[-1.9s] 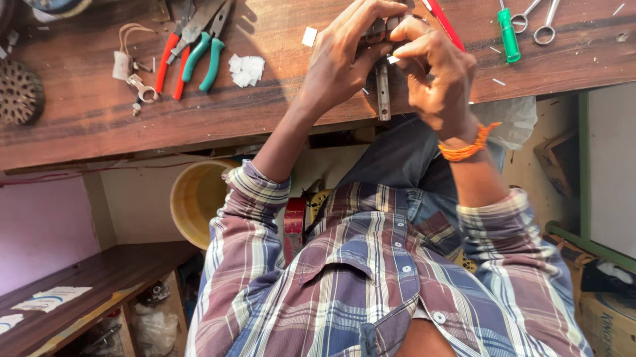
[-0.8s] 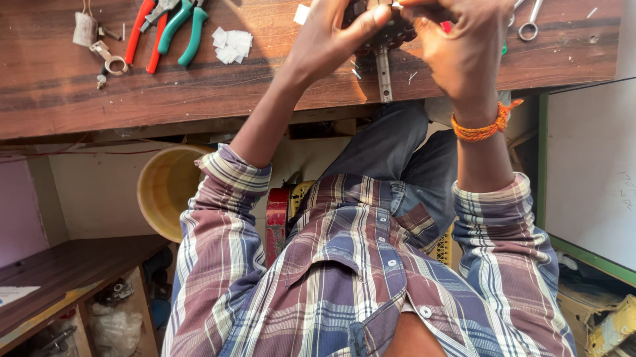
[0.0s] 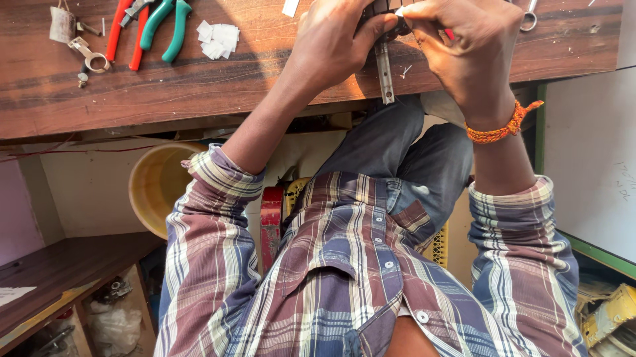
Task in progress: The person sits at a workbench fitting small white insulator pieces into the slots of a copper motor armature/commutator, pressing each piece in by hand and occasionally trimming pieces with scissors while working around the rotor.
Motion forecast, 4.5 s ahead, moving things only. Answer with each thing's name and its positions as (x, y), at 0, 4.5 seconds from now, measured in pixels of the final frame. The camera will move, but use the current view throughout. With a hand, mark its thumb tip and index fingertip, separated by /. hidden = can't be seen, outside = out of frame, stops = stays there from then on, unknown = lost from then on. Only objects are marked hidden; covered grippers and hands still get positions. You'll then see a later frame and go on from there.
copper-wound motor armature with steel shaft: (383, 18) (399, 110)
small white insulator piece: (400, 11) (330, 114)
left hand: (388, 20)/(372, 2) (316, 117)/(320, 114)
right hand: (412, 23)/(410, 15) (548, 170)/(570, 135)

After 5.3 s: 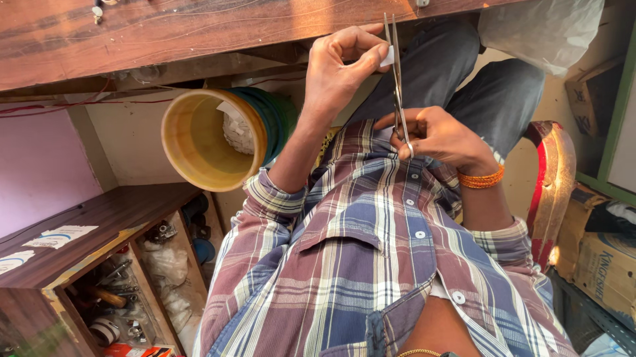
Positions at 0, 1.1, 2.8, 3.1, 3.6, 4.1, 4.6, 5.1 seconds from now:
steel scissors: (397, 87) (403, 94) outside stops
small white insulator piece: (388, 57) (376, 41) (380, 67) (413, 66) (422, 76) (415, 72) (406, 50) (406, 60)
left hand: (383, 51)/(384, 52) (367, 45)/(367, 41) (375, 65)/(372, 59) (406, 70)/(399, 68) (412, 80)/(416, 76) (407, 79)/(407, 68) (404, 57)/(407, 43) (398, 63)/(404, 49)
right hand: (397, 157)/(379, 131) (399, 163)/(384, 130) outside (418, 74)/(421, 58) (430, 84)/(426, 81) (418, 71)/(422, 64) (416, 54)/(419, 46) (413, 56)/(420, 51)

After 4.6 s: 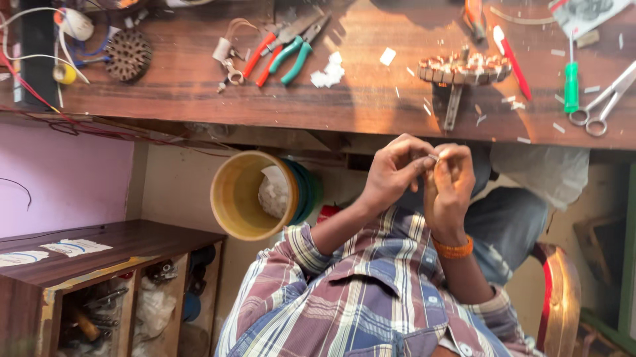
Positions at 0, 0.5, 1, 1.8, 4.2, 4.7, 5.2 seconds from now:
small white insulator piece: (435, 157) (435, 162) (431, 169) (428, 172) (434, 165) (435, 137) (465, 135)
left hand: (433, 160)/(437, 152) (429, 163)/(435, 154) (426, 171)/(428, 167) (418, 173)/(423, 164) unknown
right hand: (443, 161)/(445, 156) (440, 161)/(446, 159) (431, 174)/(434, 170) (428, 174)/(435, 166) (439, 165)/(443, 168) (440, 138)/(445, 140) (452, 146)/(455, 148)

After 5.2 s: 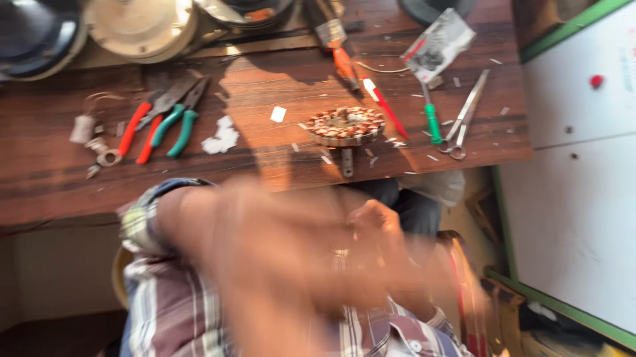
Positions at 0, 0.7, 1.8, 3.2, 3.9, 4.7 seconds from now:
copper-wound motor armature with steel shaft: (346, 127) (338, 134) (310, 148) (317, 142) (320, 151) (331, 153)
small white insulator piece: (367, 211) (408, 207) hidden (300, 158) (302, 163) (300, 179)
left hand: (350, 321)/outside (316, 152)/(315, 111) (297, 166)/(293, 127) (303, 163)/(304, 138) (298, 168)/(300, 143) (302, 180)/(299, 155)
right hand: (359, 221)/(361, 219) (408, 206)/(416, 205) (312, 168)/(311, 171) (309, 163)/(307, 157) (315, 170)/(309, 161) (310, 185)/(295, 180)

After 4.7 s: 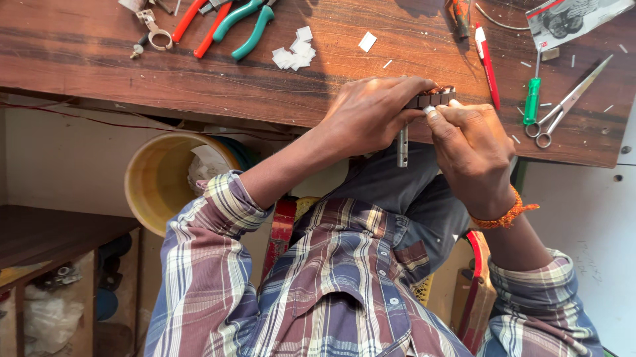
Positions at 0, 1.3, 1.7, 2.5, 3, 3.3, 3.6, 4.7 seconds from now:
copper-wound motor armature with steel shaft: (417, 100) (426, 87) (432, 86) (433, 94) (435, 96) (430, 108) (442, 90) (478, 135)
small white insulator piece: (429, 110) (433, 98) (435, 100) (439, 113) hidden hidden hidden hidden
left hand: (421, 114)/(429, 82) (425, 113)/(439, 69) (434, 105)/(424, 67) (441, 120)/(426, 87) (440, 118)/(427, 92) (410, 122)/(425, 98) (423, 108)/(441, 90) (373, 91)/(372, 82)
right hand: (433, 121)/(429, 108) (424, 102)/(451, 70) (432, 105)/(450, 71) (436, 114)/(453, 86) (440, 109)/(454, 90) (449, 125)/(464, 103) (557, 149)/(551, 146) (468, 163)/(520, 137)

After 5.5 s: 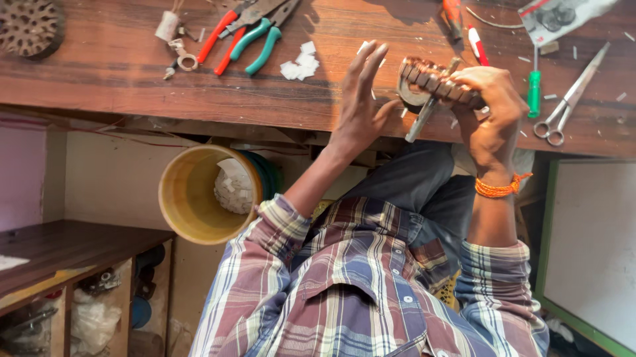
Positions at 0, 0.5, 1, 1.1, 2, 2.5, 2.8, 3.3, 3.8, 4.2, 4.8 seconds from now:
copper-wound motor armature with steel shaft: (441, 83) (437, 96) stops
steel scissors: (571, 97) (571, 97) (571, 97) (571, 97) (546, 130) (430, 211) (404, 215) (403, 214) (429, 207) (413, 216) (409, 211)
small white insulator piece: hidden hidden hidden (329, 44) (364, 145) (425, 190) (414, 189) (408, 180) (414, 171) (423, 188) (415, 183)
small white insulator piece: hidden (342, 50) (380, 68) (380, 68) (380, 68) (380, 68) (380, 68) (380, 68) (380, 68) (380, 68) hidden
left hand: (402, 98)/(384, 41) (329, 51)/(336, 39) (334, 55)/(339, 32) (331, 57)/(353, 39) (362, 148)/(361, 134) (422, 186)/(423, 184) (413, 184)/(411, 184) (407, 172)/(407, 173) (412, 177)/(412, 165) (420, 186)/(420, 184) (412, 179)/(411, 180)
right hand: (443, 97)/(459, 85) (474, 116)/(491, 95) (568, 142)/(572, 136) (564, 142)/(567, 137) (541, 174)/(576, 157) (417, 257)/(414, 233) (403, 266)/(389, 237) (408, 256)/(398, 240) (418, 262)/(407, 223) (412, 270)/(401, 225) (407, 261)/(398, 233)

